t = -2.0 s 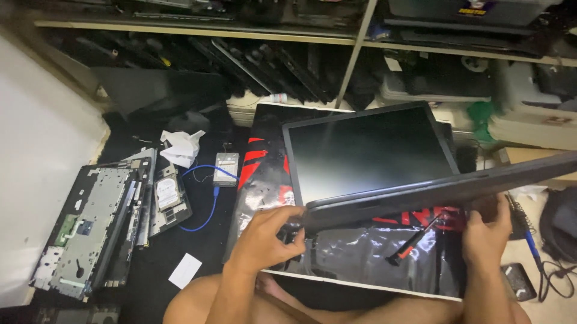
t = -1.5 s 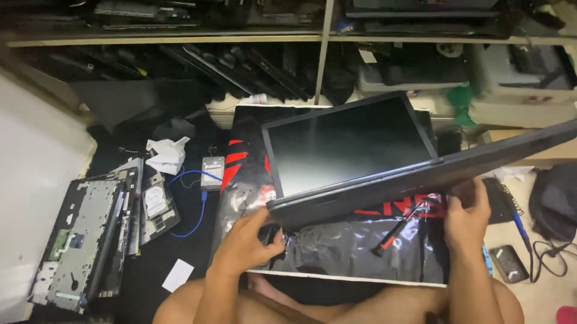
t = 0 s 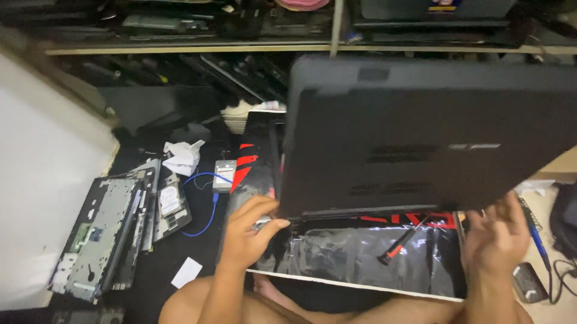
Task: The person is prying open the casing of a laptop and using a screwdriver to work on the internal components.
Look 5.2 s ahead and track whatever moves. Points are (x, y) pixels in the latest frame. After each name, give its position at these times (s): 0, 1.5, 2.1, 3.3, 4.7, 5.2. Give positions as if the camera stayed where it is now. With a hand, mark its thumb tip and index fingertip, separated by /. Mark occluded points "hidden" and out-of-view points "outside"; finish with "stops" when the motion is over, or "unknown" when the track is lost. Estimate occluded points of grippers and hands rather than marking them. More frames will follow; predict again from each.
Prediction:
black laptop: (410, 144) (389, 130) (375, 161) (369, 175) (363, 178) (437, 179)
red and black screwdriver: (400, 244) (400, 244) (400, 244) (400, 244) (400, 244) (399, 265)
grey and white precision screwdriver: (261, 223) (244, 215) (244, 220) hidden hidden hidden
left hand: (286, 220)/(279, 209) (265, 206)/(261, 204) (268, 217)/(259, 217) (275, 222)/(275, 218) (283, 252)/(272, 258) (416, 203)/(418, 173)
right hand: (485, 221)/(505, 192) (489, 212)/(507, 187) (459, 215)/(478, 201) (399, 238)/(414, 239) (443, 223)/(443, 241) (408, 270)/(408, 261)

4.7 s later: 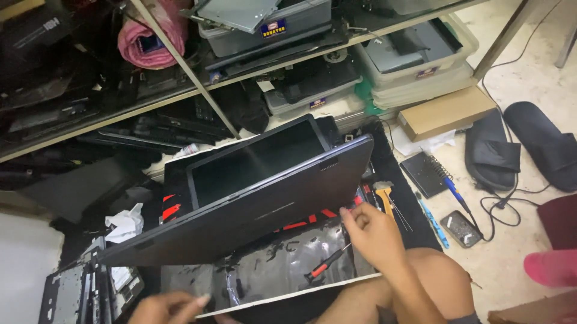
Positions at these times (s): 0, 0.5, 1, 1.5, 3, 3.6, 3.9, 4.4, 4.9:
black laptop: (261, 200) (254, 201) (251, 203) (249, 202) (247, 198) (237, 193) (231, 189) (213, 185) (243, 188)
red and black screwdriver: (326, 265) (325, 265) (320, 265) (320, 263) (386, 173) (341, 160) (341, 160) (335, 163) (376, 136)
left hand: (208, 296)/(203, 304) (244, 228)/(232, 204) (245, 229)/(234, 213) (255, 224)/(233, 212) (255, 213)/(241, 193) (251, 194)/(248, 189) (259, 192)/(252, 188) (233, 192)/(228, 196) (104, 226)/(113, 226)
right hand: (339, 216)/(348, 231) (333, 267)/(332, 258) (331, 265)/(329, 255) (329, 264)/(329, 255) (377, 183)/(370, 186) (361, 168)/(357, 174) (357, 164)/(355, 168) (347, 153)/(347, 157) (349, 155)/(361, 166)

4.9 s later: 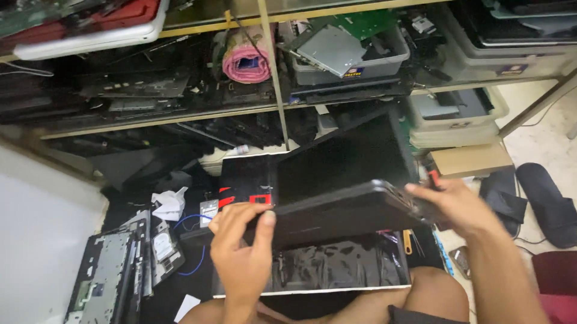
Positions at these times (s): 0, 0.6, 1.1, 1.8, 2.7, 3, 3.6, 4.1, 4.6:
black laptop: (329, 198) (350, 194) (328, 202) (332, 202) (332, 202) (335, 203) (326, 201) stops
red and black screwdriver: (435, 178) (461, 147) (415, 155) (561, 183) (429, 244) (366, 268) (337, 260) (331, 257) (331, 273)
left hand: (268, 212)/(270, 213) (238, 224)/(242, 214) (228, 229)/(240, 224) (247, 283)/(234, 261) (218, 232)/(200, 224) (214, 225)/(203, 211) (218, 215)/(211, 215) (231, 215)/(226, 215) (235, 214)/(229, 214)
right hand: (408, 187)/(414, 197) (428, 153)/(474, 181) (395, 157)/(412, 182) (549, 159)/(493, 179) (433, 252)/(422, 236) (335, 254)/(350, 212) (296, 239)/(297, 242) (291, 231)/(295, 238) (332, 280)/(328, 286)

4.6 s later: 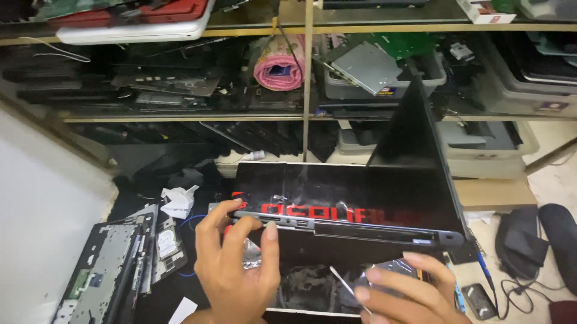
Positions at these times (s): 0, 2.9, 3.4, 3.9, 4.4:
grey and white precision screwdriver: hidden (388, 316) (371, 295) (373, 295) (376, 298)
left hand: (266, 224)/(259, 224) (346, 231)/(349, 230) (348, 229)/(353, 225) (346, 228)/(341, 238) (342, 229)/(346, 237)
right hand: (363, 310)/(359, 316) outside (381, 301)/(341, 295) (388, 298)/(344, 288) (394, 293)/(345, 274)

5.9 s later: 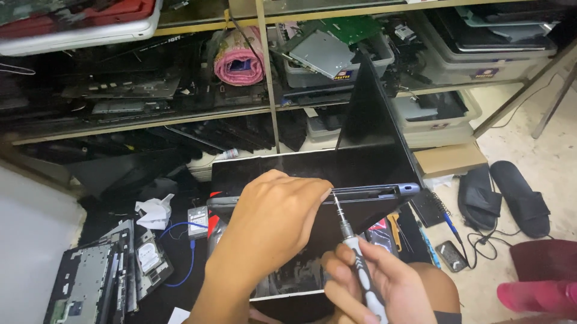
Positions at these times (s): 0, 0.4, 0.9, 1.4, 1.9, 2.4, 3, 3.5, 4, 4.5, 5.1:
grey and white precision screwdriver: (358, 258) (360, 259) (352, 261) (354, 255) (350, 257) (349, 253) stops
left hand: (310, 193)/(307, 214) (315, 194)/(303, 216) (312, 195)/(305, 213) (315, 193)/(307, 212) (317, 194)/(307, 212) (321, 194)/(314, 209) (324, 195)/(317, 207) (321, 195)/(316, 206) (321, 195)/(312, 209) (319, 194)/(314, 208) (321, 194)/(316, 206)
right hand: (358, 241)/(353, 264) (361, 241)/(344, 257) (349, 233)/(332, 249) (355, 234)/(343, 254) (351, 231)/(335, 253) (355, 227)/(337, 251) (354, 231)/(336, 254) (357, 233)/(340, 250) (355, 232)/(332, 249) stops

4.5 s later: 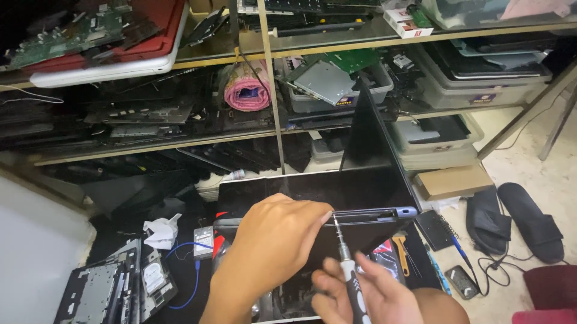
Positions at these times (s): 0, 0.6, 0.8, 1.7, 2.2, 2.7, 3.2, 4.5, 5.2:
grey and white precision screwdriver: (350, 274) (349, 273) (352, 274) (350, 274) (352, 273) (435, 269) (425, 264) (414, 266) (415, 269)
left hand: (318, 217)/(313, 230) (320, 216)/(315, 228) (313, 215)/(314, 228) (307, 216)/(308, 231) (309, 218)/(310, 229) (359, 225)/(356, 207) (393, 228)/(376, 224) (388, 227)/(368, 225) (388, 228)/(368, 224)
right hand: (355, 255)/(334, 271) (353, 258)/(332, 267) (348, 257)/(340, 273) (350, 255)/(338, 273) (352, 261)/(340, 273) (435, 301)/(432, 261) (439, 292)/(433, 290) (412, 274)/(423, 279) (413, 269)/(427, 275)

